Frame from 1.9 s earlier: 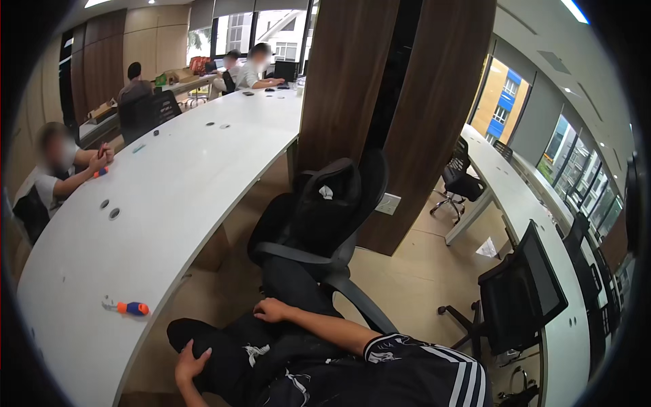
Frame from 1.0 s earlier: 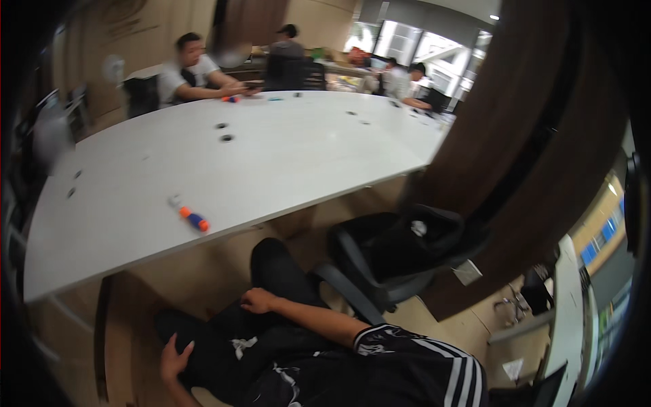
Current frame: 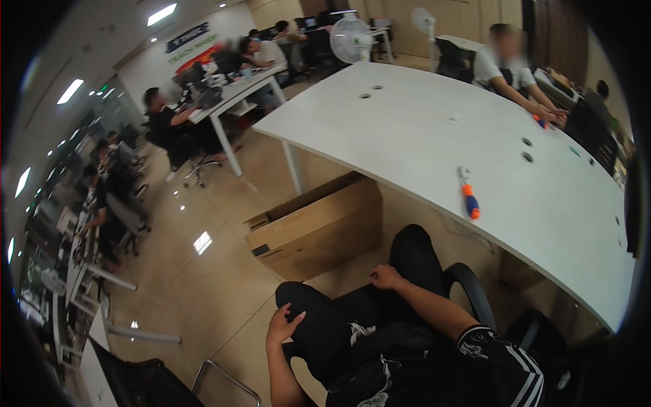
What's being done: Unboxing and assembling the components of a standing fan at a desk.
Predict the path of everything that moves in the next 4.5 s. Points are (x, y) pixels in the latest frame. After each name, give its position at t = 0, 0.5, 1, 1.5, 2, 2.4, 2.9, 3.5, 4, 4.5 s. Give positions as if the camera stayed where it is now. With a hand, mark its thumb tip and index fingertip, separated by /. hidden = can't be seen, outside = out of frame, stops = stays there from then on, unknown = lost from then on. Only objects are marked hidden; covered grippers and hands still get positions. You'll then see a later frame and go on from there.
left hand: (304, 316)/(288, 305) (273, 310)/(263, 310) (257, 244)/(244, 257) (260, 242)/(258, 247) (240, 250)/(245, 257) (259, 272)/(252, 271) (269, 271)/(264, 250) (281, 266)/(274, 255) (249, 258)/(238, 248) (249, 260)/(250, 266)
right hand: (368, 280)/(369, 277) (382, 200)/(399, 204) (378, 188)/(388, 190) (375, 188)/(381, 194) (369, 198)/(372, 193) (376, 219)/(378, 216) (360, 227)/(351, 211) (351, 221)/(353, 214) (384, 197)/(389, 190) (375, 204)/(381, 204)

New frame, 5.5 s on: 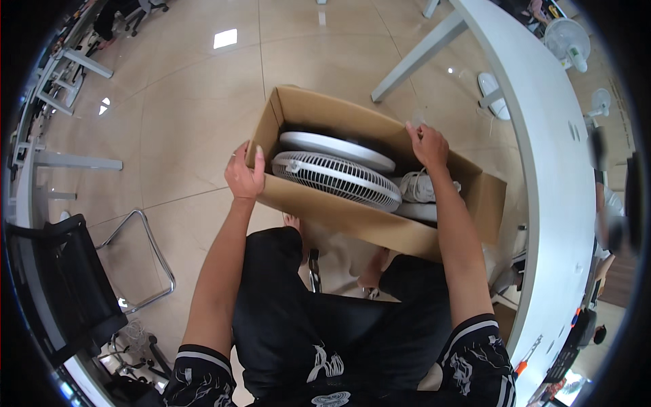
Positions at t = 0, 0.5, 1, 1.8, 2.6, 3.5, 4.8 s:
brown cardboard box: (361, 178) (383, 173) (385, 195) stops
white plastic fan column: (419, 212) (419, 212) (419, 212) (433, 204) (471, 249) (485, 331) (470, 360)
round metal plate with holes: hidden hidden hidden hidden hidden (479, 358) (452, 402)
left hand: (258, 151)/(249, 142) (256, 157)/(243, 142) (307, 223)/(297, 216) (282, 242)/(275, 238) (290, 236)/(282, 233) (293, 230)/(285, 228) (307, 223)/(302, 219)
right hand: (409, 127)/(420, 136) (432, 186)/(448, 170) (438, 253)/(445, 248) (432, 213)/(450, 181) (469, 248)/(508, 221) (461, 351)/(508, 349) (439, 394)/(476, 398)

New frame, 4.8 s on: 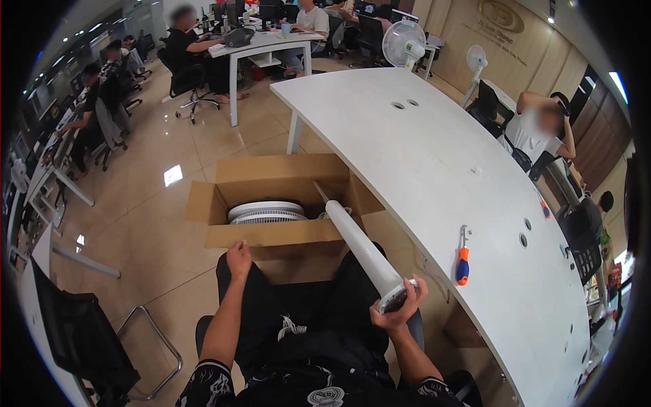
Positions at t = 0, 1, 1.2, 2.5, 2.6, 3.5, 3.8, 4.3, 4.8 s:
white plastic fan column: (364, 252) (401, 238) (421, 237) (501, 300) (501, 298) (471, 205) (461, 193) (464, 195) (465, 198)
chrome metal tube: (321, 192) (252, 31) (281, 3) (429, 171) (429, 171) (422, 181) (423, 181) (419, 178) (419, 178)
round metal plate with holes: (395, 300) hidden hidden hidden hidden (460, 245) (444, 228) (452, 234) (454, 237)
left hand: (247, 241)/(246, 244) outside/(259, 14) outside (432, 178)/(427, 173) (432, 178)/(427, 174) (407, 209)/(404, 183) (411, 205)/(403, 181) (423, 236)/(424, 231) (419, 244)/(427, 239)
right hand: (381, 303)/(407, 281) (438, 328)/(458, 291) (449, 332)/(464, 296) (476, 390)/(489, 379) (477, 389)/(490, 378) (451, 233)/(486, 241) (433, 217)/(467, 220) (443, 219)/(475, 232) (446, 220)/(477, 238)

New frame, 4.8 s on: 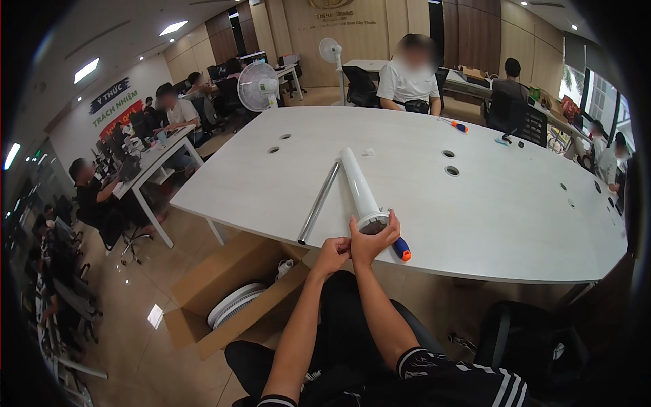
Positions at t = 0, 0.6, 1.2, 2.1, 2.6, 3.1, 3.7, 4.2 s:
white plastic fan column: (360, 189) (355, 191) (340, 196) (332, 194) (335, 185) (333, 193) stops
round metal plate with holes: (372, 228) (346, 256) (324, 315) (316, 319) (326, 313) (364, 245) (366, 227) (368, 218)
left hand: (352, 253)/(357, 243) (343, 260)/(343, 260) (318, 324)/(318, 324) (311, 330)/(313, 329) (320, 323)/(321, 324) (366, 249)/(367, 252) (373, 225)/(372, 228) (368, 220)/(368, 224)
right hand: (356, 220)/(393, 213) (345, 225)/(380, 213) (313, 240)/(340, 215) (302, 228)/(318, 221) (313, 216)/(329, 205) (433, 223)/(436, 219) (448, 234)/(452, 230) (444, 233)/(448, 230)

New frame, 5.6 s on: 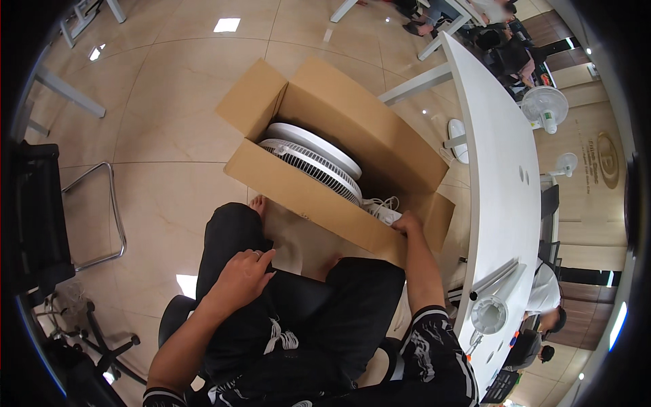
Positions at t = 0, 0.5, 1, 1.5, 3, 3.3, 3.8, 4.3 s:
white fan motor unit with cord: (382, 213) (394, 205) (402, 203) (454, 247) (402, 348) (428, 328) (440, 319) (461, 292)
left hand: (271, 276)/(274, 253) (289, 271)/(289, 262) (289, 265)/(292, 258) (306, 257)/(307, 247) (409, 359)/(417, 334) (442, 348)/(444, 307) (452, 311)/(446, 299) (471, 265)/(455, 258)
right hand: (391, 229)/(402, 224) (410, 208)/(420, 210) (423, 211)/(430, 199) (478, 233)/(486, 218) outside outside/(368, 387) (342, 404)/(356, 373) (380, 380)/(385, 338)

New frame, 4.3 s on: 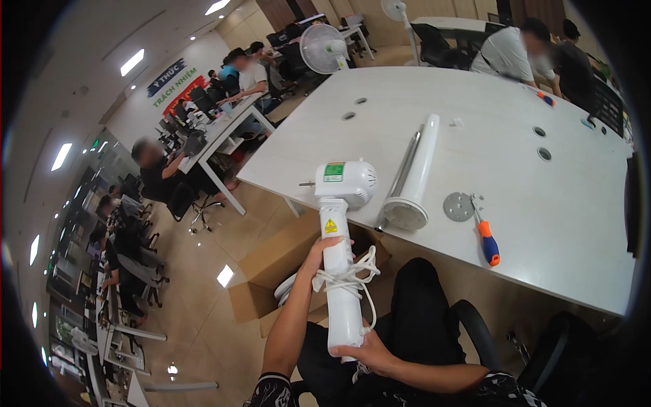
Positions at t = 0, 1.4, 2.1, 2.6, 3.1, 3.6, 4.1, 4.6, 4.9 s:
white fan motor unit with cord: (339, 256) (344, 163) stops
left hand: (337, 236)/(348, 237) (349, 372)/(343, 374) (333, 368)/(328, 373) (345, 341)/(337, 345) (333, 327)/(328, 327) (313, 346)/(307, 344) (309, 350)/(305, 350) (311, 352)/(304, 353) (293, 345)/(292, 346)
right hand: (332, 349)/(340, 324) (316, 190)/(326, 191) (318, 291)/(326, 278) (335, 298)/(327, 282) (339, 295)/(330, 276) (337, 297)/(331, 279) (317, 288)/(311, 269) (319, 295)/(304, 281) (322, 291)/(310, 275)

